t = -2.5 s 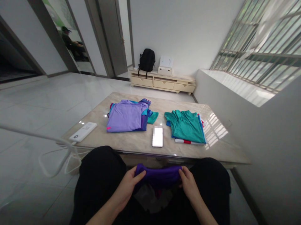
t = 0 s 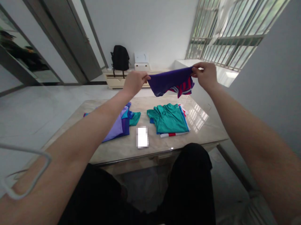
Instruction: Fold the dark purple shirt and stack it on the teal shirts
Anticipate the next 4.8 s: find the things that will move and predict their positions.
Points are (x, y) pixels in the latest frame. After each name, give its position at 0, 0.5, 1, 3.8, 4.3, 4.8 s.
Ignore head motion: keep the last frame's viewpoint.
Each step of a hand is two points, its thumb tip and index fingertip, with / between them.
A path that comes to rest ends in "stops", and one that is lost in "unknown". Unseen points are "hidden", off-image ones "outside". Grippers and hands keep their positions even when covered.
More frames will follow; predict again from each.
dark purple shirt: (170, 81) (168, 119) stops
lavender shirt: (115, 128) (115, 128) (115, 128) (157, 147) (149, 194) (135, 201)
left hand: (149, 78)/(148, 82) (150, 131)/(150, 131) (120, 134)/(116, 127) (158, 154)/(159, 133) (150, 186)/(153, 187) (139, 192)/(140, 193)
right hand: (192, 70)/(191, 69) (187, 128)/(185, 127) (165, 124)/(163, 123) unknown

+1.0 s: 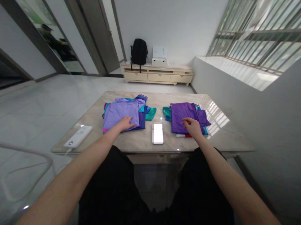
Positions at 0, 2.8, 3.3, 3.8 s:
lavender shirt: (121, 114) (179, 146) (163, 191) (147, 194)
left hand: (136, 126)/(133, 119) (179, 153)/(183, 132) (165, 182)/(169, 185) (152, 186)/(153, 187)

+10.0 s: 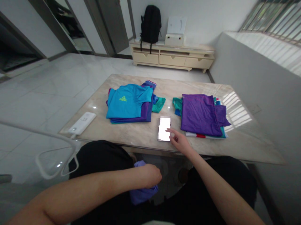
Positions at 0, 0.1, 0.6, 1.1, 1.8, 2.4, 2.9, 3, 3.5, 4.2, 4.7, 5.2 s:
lavender shirt: (143, 191) (143, 191) (143, 191) (143, 191) (143, 190) (144, 190) (152, 188) (151, 187) (146, 187) stops
right hand: (170, 137)/(167, 130) (170, 138)/(166, 131) (173, 134)/(170, 133) (173, 134)/(170, 136) stops

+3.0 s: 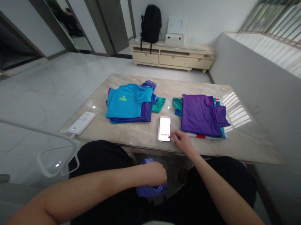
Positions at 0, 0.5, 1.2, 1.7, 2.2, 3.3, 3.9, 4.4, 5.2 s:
lavender shirt: (151, 187) (145, 187) stops
left hand: (160, 183)/(158, 184) (155, 180)/(154, 182) (153, 179)/(154, 181) stops

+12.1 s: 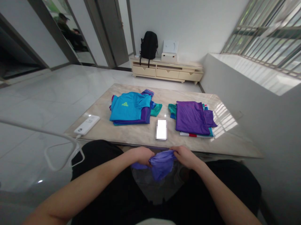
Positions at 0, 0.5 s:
lavender shirt: (160, 164) (176, 164)
left hand: (151, 169)/(152, 161) (176, 183)/(170, 182)
right hand: (175, 153)/(168, 155) (191, 137)/(185, 134)

